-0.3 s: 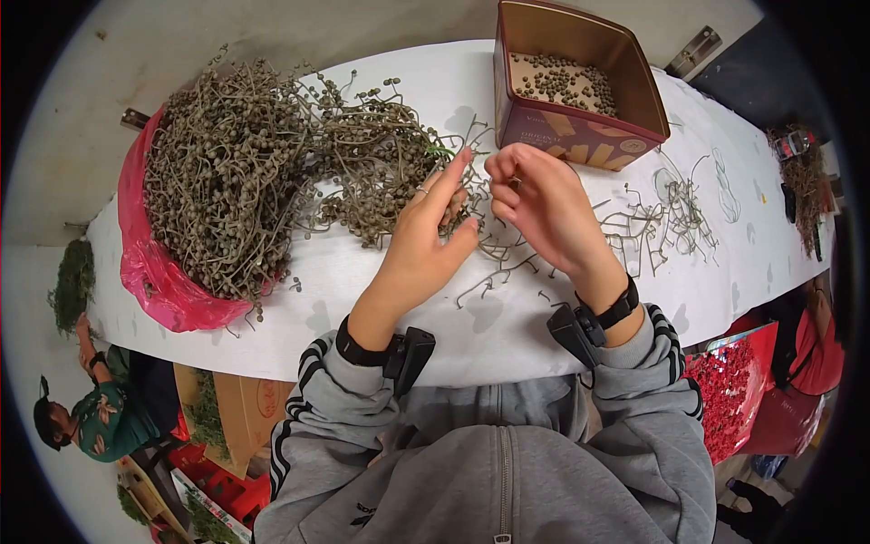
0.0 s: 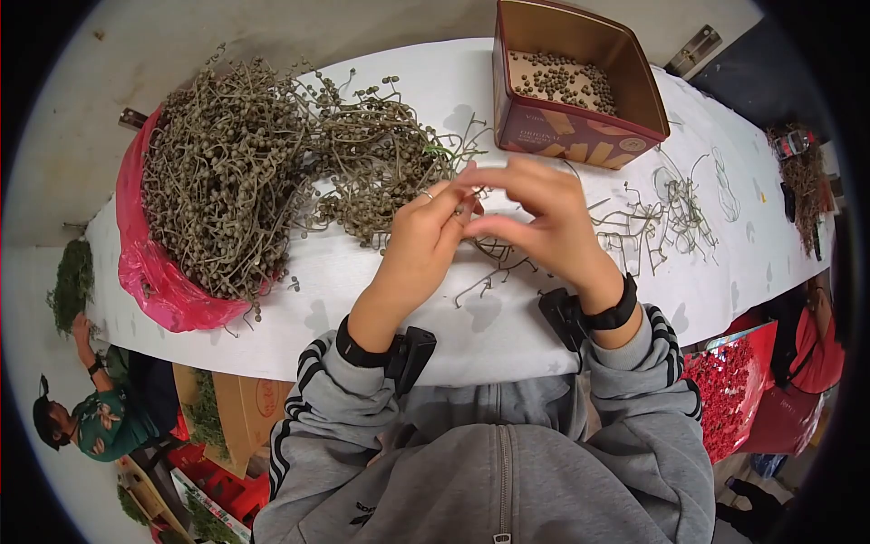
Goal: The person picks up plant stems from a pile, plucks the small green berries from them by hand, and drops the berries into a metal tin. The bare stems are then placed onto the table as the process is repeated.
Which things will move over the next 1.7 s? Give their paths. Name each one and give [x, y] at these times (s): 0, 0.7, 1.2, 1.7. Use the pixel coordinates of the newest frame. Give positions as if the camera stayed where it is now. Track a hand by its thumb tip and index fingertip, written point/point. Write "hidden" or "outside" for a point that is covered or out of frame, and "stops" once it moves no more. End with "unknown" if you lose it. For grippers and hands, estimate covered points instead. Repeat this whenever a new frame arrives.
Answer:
thin plant stem with green berries: [465, 212] [468, 223] [469, 228] [454, 233]
left hand: [470, 212]/[472, 158] [475, 212]/[480, 221] [467, 204]/[468, 217] [460, 198]/[478, 214]
right hand: [482, 199]/[483, 189] [479, 222]/[465, 195] [482, 217]/[485, 210] [511, 160]/[502, 181]

